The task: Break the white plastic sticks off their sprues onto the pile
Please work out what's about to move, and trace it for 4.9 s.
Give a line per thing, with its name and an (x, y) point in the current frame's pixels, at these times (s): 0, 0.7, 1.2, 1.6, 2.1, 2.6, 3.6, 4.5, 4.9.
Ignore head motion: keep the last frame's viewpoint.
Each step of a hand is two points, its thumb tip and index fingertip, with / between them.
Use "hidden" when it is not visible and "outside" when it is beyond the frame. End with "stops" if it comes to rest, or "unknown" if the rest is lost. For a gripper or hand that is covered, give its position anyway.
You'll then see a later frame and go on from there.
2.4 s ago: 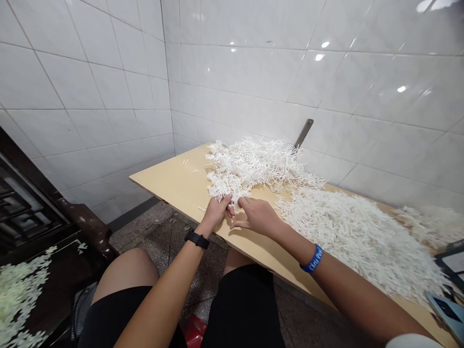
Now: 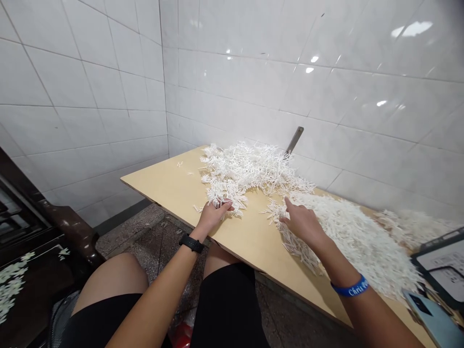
small white plastic sprue: (225, 204) (232, 211) (230, 212) (237, 210) (234, 218) (234, 213) (240, 218) (229, 210) (231, 215)
left hand: (230, 203)/(231, 208) (239, 221)/(237, 229) (242, 223)/(240, 228) (235, 207)/(235, 215) (236, 207)/(236, 215) (237, 208)/(233, 214) (242, 214)/(239, 223) (231, 202)/(234, 211) (234, 203)/(239, 214)
right hand: (278, 215)/(279, 204) (233, 210)/(229, 203) (233, 210)/(227, 198) (240, 209)/(236, 199) (237, 220)/(236, 220) (235, 215)/(240, 227) (235, 219)/(241, 232) (272, 218)/(278, 227) (252, 212)/(250, 212)

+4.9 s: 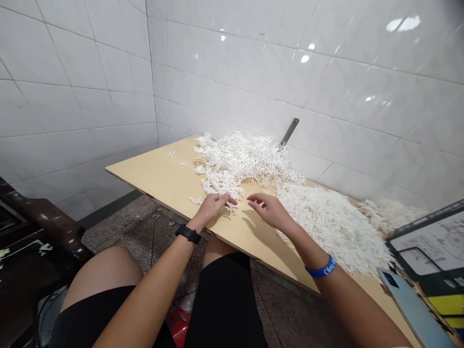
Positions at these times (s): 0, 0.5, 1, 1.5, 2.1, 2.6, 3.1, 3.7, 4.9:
left hand: (232, 193)/(236, 204) (225, 190)/(227, 201) (237, 203)/(235, 212) (231, 198)/(230, 207) (236, 201)/(235, 211) (240, 207)/(237, 210) (230, 190)/(233, 192) (245, 190)/(244, 199) (246, 188)/(243, 196)
right hand: (249, 202)/(246, 202) (227, 211)/(229, 220) (243, 199)/(240, 199) (270, 197)/(267, 203) (271, 245)/(261, 243) (242, 198)/(241, 197) (243, 201)/(243, 206) (246, 204)/(244, 219) (245, 202)/(241, 214)

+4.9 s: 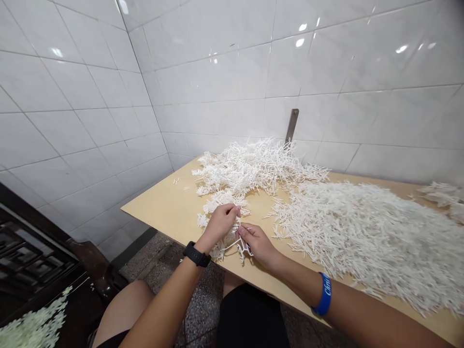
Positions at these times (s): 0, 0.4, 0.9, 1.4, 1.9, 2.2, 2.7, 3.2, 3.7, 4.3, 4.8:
tangled clump of white plastic sprues: (232, 242) (214, 243) (224, 238) (217, 244) (222, 237) (213, 247) (215, 226) (212, 242) (213, 259) (233, 242) (259, 296)
left hand: (240, 206)/(240, 216) (211, 182)/(212, 179) (243, 205)/(246, 219) (224, 181)/(231, 183) (235, 199)/(242, 200) (217, 245)/(221, 238) (187, 229)/(196, 227) (193, 231)/(197, 237) (179, 246)/(191, 233) (191, 226)/(190, 238) (150, 336)/outside
right hand: (237, 225)/(239, 238) (231, 233)/(235, 248) (242, 219)/(238, 227) (238, 224)/(237, 236) (243, 222)/(238, 225) (246, 219)/(241, 223) (249, 218)/(245, 221) (241, 223)/(252, 196) (219, 230)/(227, 244) (221, 211)/(229, 221) (203, 302)/(221, 327)

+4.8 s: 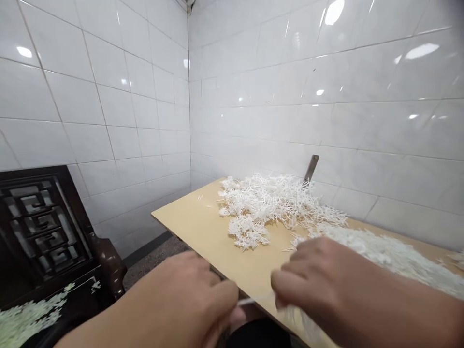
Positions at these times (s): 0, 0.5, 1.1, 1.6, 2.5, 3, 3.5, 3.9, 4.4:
tangled clump of white plastic sprues: (290, 317) (297, 233) (216, 214) stops
branched white plastic sprue with sticks: hidden (152, 295) (227, 249) (277, 252) (275, 259) (274, 268) (283, 263) (277, 263) (284, 279)
left hand: (236, 303)/(210, 325) (172, 260)/(165, 286) (221, 235)/(232, 233) (273, 250)/(270, 237) (275, 251)/(278, 256) (274, 248)/(277, 256) (271, 248)/(277, 246) (272, 245)/(277, 257) (259, 236)/(264, 248)
right hand: (276, 286)/(286, 311) (270, 197)/(271, 206) (237, 242)/(231, 232) (278, 252)/(275, 247) (272, 262)/(270, 264) (271, 260)/(280, 280) (277, 257)/(285, 276) (273, 258)/(274, 272) (276, 268)/(282, 286)

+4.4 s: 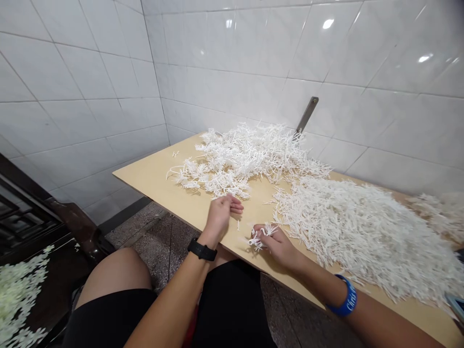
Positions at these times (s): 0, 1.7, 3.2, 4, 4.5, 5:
branched white plastic sprue with sticks: (261, 236) (297, 211) (276, 221) (280, 217) (283, 216) (286, 235)
left hand: (238, 195)/(243, 206) (278, 222)/(282, 205) (265, 200)/(271, 210) (269, 199)/(273, 210) (262, 197)/(266, 201) (245, 183)/(253, 192)
right hand: (253, 226)/(258, 241) (296, 205)/(285, 206) (268, 215)/(267, 225) (274, 213)/(273, 223) (276, 211)/(278, 224) (278, 222)/(277, 232)

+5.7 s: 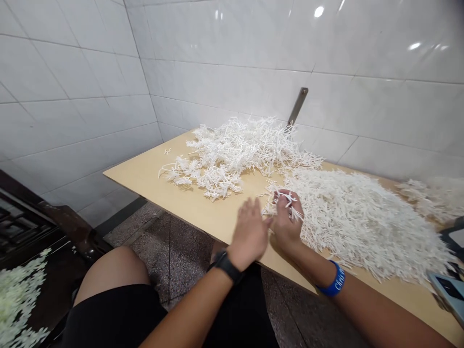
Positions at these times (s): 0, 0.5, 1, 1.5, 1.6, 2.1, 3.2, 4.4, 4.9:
branched white plastic sprue with sticks: (289, 205) (265, 210) (241, 217) (241, 220) (241, 225) (241, 232) (243, 231) (242, 220) (252, 211)
left hand: (273, 220)/(261, 199) (261, 225)/(256, 211) (238, 220)/(238, 218) (242, 228)/(241, 211) (247, 233)/(245, 214) (236, 220)/(237, 221) unknown
right hand: (284, 196)/(280, 195) (262, 204)/(257, 204) (248, 217)/(243, 200) (243, 220)/(243, 219) (241, 222)/(243, 224) (240, 227)/(239, 226) (238, 230)/(244, 232) (243, 217)/(247, 230) (253, 205)/(255, 215)

